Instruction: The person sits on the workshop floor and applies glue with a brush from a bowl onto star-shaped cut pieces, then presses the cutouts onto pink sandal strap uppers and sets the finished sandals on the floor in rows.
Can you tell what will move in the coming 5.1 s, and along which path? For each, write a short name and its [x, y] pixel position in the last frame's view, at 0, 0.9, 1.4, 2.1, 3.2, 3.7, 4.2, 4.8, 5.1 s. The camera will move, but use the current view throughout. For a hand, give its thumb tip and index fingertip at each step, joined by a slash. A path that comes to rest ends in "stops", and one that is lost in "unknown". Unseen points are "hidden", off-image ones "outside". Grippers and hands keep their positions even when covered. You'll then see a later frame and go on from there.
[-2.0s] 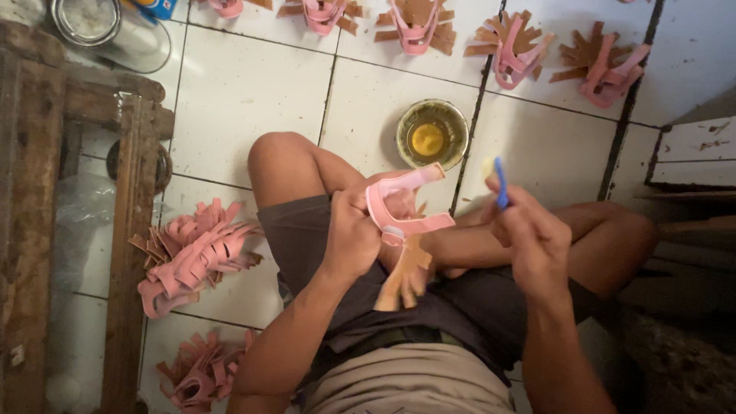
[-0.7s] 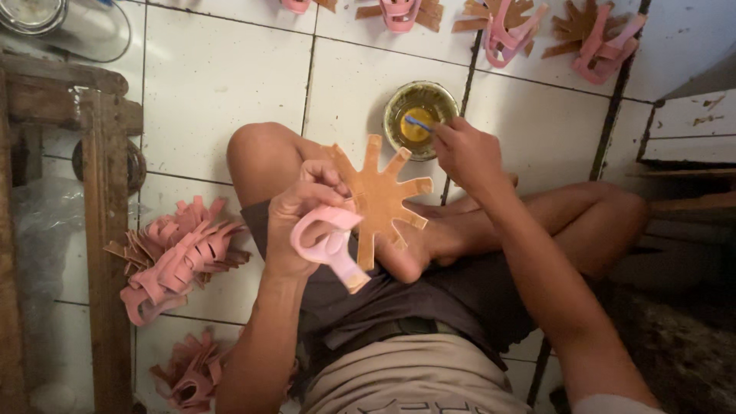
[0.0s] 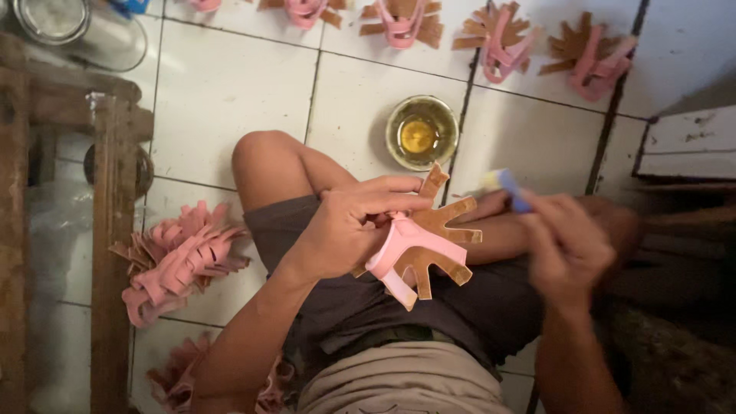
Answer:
blue toothbrush: [514, 195] [492, 189] [485, 185] [481, 202] [432, 135] [540, 146] [475, 196] [500, 171] [482, 189]
pink and tan sandal upper: [416, 244] [422, 257] [422, 261] [408, 251] [410, 219] [394, 234] [408, 254] [408, 253] [424, 246]
left hand: [399, 226]/[422, 198] [400, 238]/[435, 214] [407, 241]/[438, 216] [407, 257]/[429, 221] [392, 234]/[386, 216] [389, 241]/[409, 206] [410, 249]/[430, 227] [406, 254]/[425, 221] [421, 244]/[434, 215]
right hand: [537, 214]/[536, 198] [509, 209]/[507, 189] [513, 204]/[511, 190] [505, 213]/[499, 194] [443, 146]/[444, 140] [545, 166]/[544, 156] [497, 209]/[492, 188] [509, 198]/[503, 184] [465, 208]/[462, 205]

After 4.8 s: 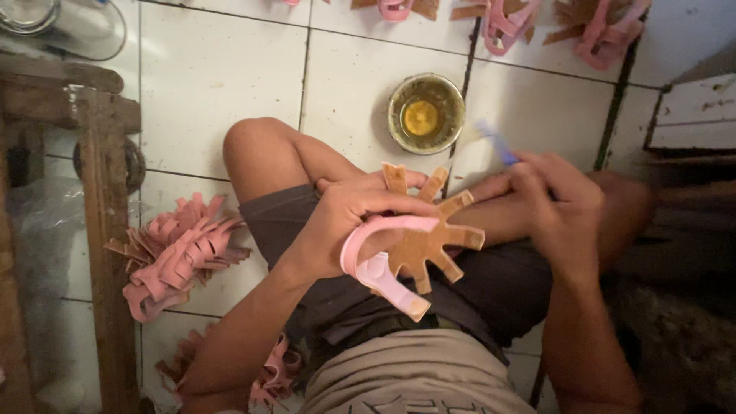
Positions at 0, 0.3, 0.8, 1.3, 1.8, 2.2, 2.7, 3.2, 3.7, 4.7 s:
blue toothbrush: [504, 151] [485, 171] [474, 187] [528, 146] [484, 188] [507, 183] [556, 170] [483, 190] [488, 189] [552, 129]
pink and tan sandal upper: [408, 241] [425, 233] [422, 244] [407, 237] [412, 242] [410, 242] [402, 233] [403, 231] [403, 227] [375, 198]
left hand: [406, 244]/[425, 208] [421, 231]/[435, 200] [417, 243]/[430, 227] [414, 240]/[426, 215] [417, 238]/[431, 189] [417, 239]/[433, 194] [412, 227]/[424, 188] [411, 216]/[426, 187] [407, 211]/[426, 185] [384, 191]/[391, 173]
right hand: [513, 179]/[507, 165] [467, 191]/[464, 188] [456, 205]/[455, 198] [539, 173]/[538, 154] [512, 199]/[505, 181] [524, 199]/[517, 180] [576, 184]/[570, 169] [502, 203]/[497, 187] [512, 197]/[507, 182] [557, 147]/[557, 141]

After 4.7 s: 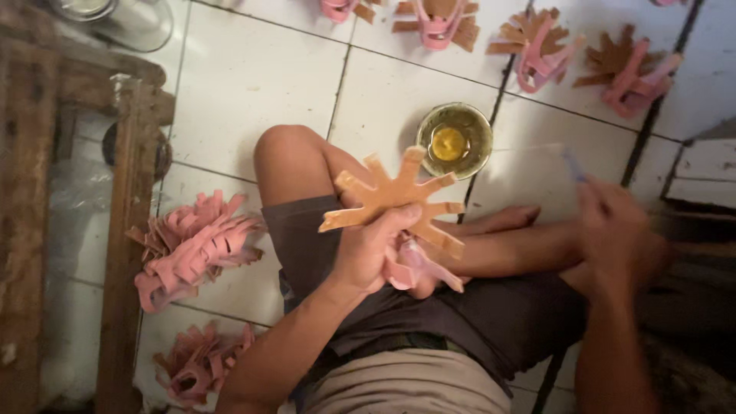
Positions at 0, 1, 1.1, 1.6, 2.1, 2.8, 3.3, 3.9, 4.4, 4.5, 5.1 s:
blue toothbrush: [575, 169] [574, 187] [598, 199] [530, 212] [514, 205] [514, 214] [537, 224] [537, 189] [498, 230] [496, 223] [523, 210]
pink and tan sandal upper: [400, 219] [426, 225] [421, 221] [427, 222] [431, 222] [417, 203] [416, 201] [411, 196] [383, 193] stops
left hand: [411, 212]/[418, 196] [436, 216]/[445, 216] [433, 209]/[444, 209] [443, 210]/[456, 209] [442, 212]/[455, 209] [425, 189]/[448, 195] [421, 187]/[452, 204] [418, 190]/[443, 198] [440, 212]/[416, 215] [438, 212]/[417, 210] [417, 201]/[419, 188]
right hand: [578, 188]/[579, 182] [578, 212]/[578, 199] [591, 221]/[591, 206] [540, 235]/[538, 215] [540, 231]/[541, 214] [526, 234]/[527, 215] [539, 238]/[537, 220] [545, 213]/[544, 197] [518, 248]/[513, 231] [510, 242]/[506, 226] [538, 226]/[534, 213]

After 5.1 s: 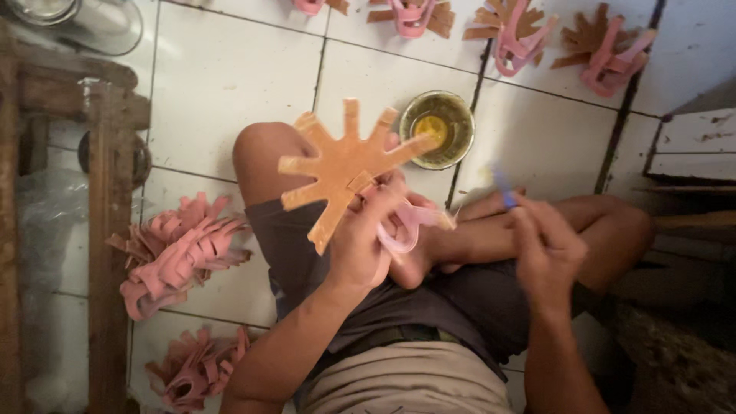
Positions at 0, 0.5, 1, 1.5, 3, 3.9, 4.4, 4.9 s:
blue toothbrush: [506, 193] [527, 202] [473, 193] [483, 193] [503, 183] outside outside outside
pink and tan sandal upper: [366, 182] [377, 186] [386, 193] [380, 188] [470, 118] outside hidden hidden
left hand: [397, 189]/[399, 176] [388, 177]/[405, 153] [400, 185]/[416, 163] [391, 180]/[411, 157] [410, 164]/[419, 136] unknown
right hand: [521, 208]/[517, 196] [543, 215]/[537, 199] [487, 209]/[486, 193] [505, 207]/[504, 192] [477, 173]/[484, 165] outside unknown

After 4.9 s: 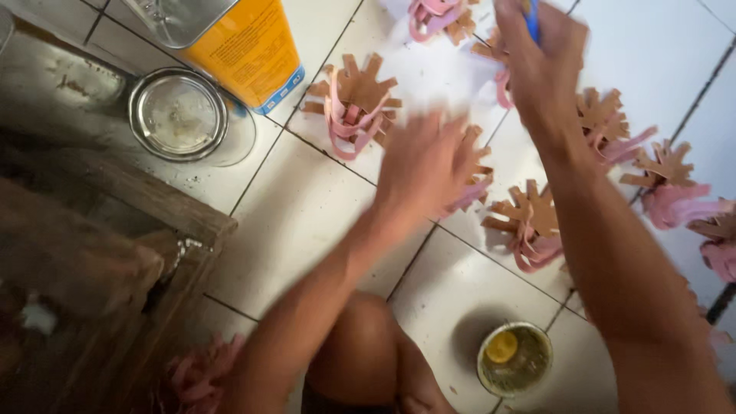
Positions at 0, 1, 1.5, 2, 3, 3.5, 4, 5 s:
blue toothbrush: [531, 21] [576, 381] [578, 363] [580, 372] outside outside outside outside
left hand: [473, 150]/[471, 107] [460, 361]/[458, 346] outside outside outside outside outside outside
right hand: [512, 8]/[497, 35] [548, 367]/[539, 369] [546, 352]/[541, 354] [555, 357]/[546, 363] outside/[427, 406] outside/[426, 402] outside outside

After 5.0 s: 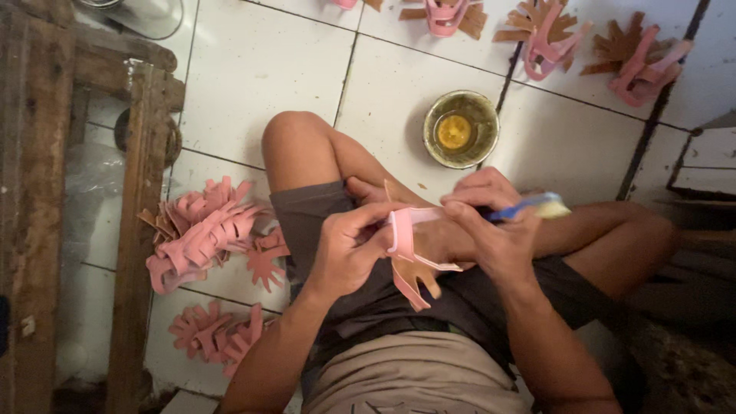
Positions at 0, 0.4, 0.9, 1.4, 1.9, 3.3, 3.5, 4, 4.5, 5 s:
blue toothbrush: [520, 209] [664, 215] [520, 223] [521, 230] [520, 220] [498, 183] [468, 186] [446, 218] [416, 270] [484, 187]
pink and tan sandal upper: [414, 244] [373, 219] [406, 198] [423, 219] [421, 191] [434, 199] [417, 245] [418, 199] [392, 224] [426, 205]
left hand: [395, 228]/[406, 213] [352, 202]/[363, 193] [394, 202]/[394, 176] [412, 197]/[410, 191] [411, 197]/[415, 167] [381, 191]/[354, 149] [411, 222]/[423, 209] [405, 195]/[414, 185] [376, 176]/[391, 178] [409, 196]/[412, 178]
right hand: [448, 206]/[451, 203] [611, 181]/[591, 206] [500, 218]/[497, 207] [479, 228]/[486, 201] [469, 211]/[470, 195] [462, 202]/[456, 193] [449, 209]/[443, 206] [438, 215]/[430, 189] [414, 267]/[409, 249] [435, 205]/[458, 157]

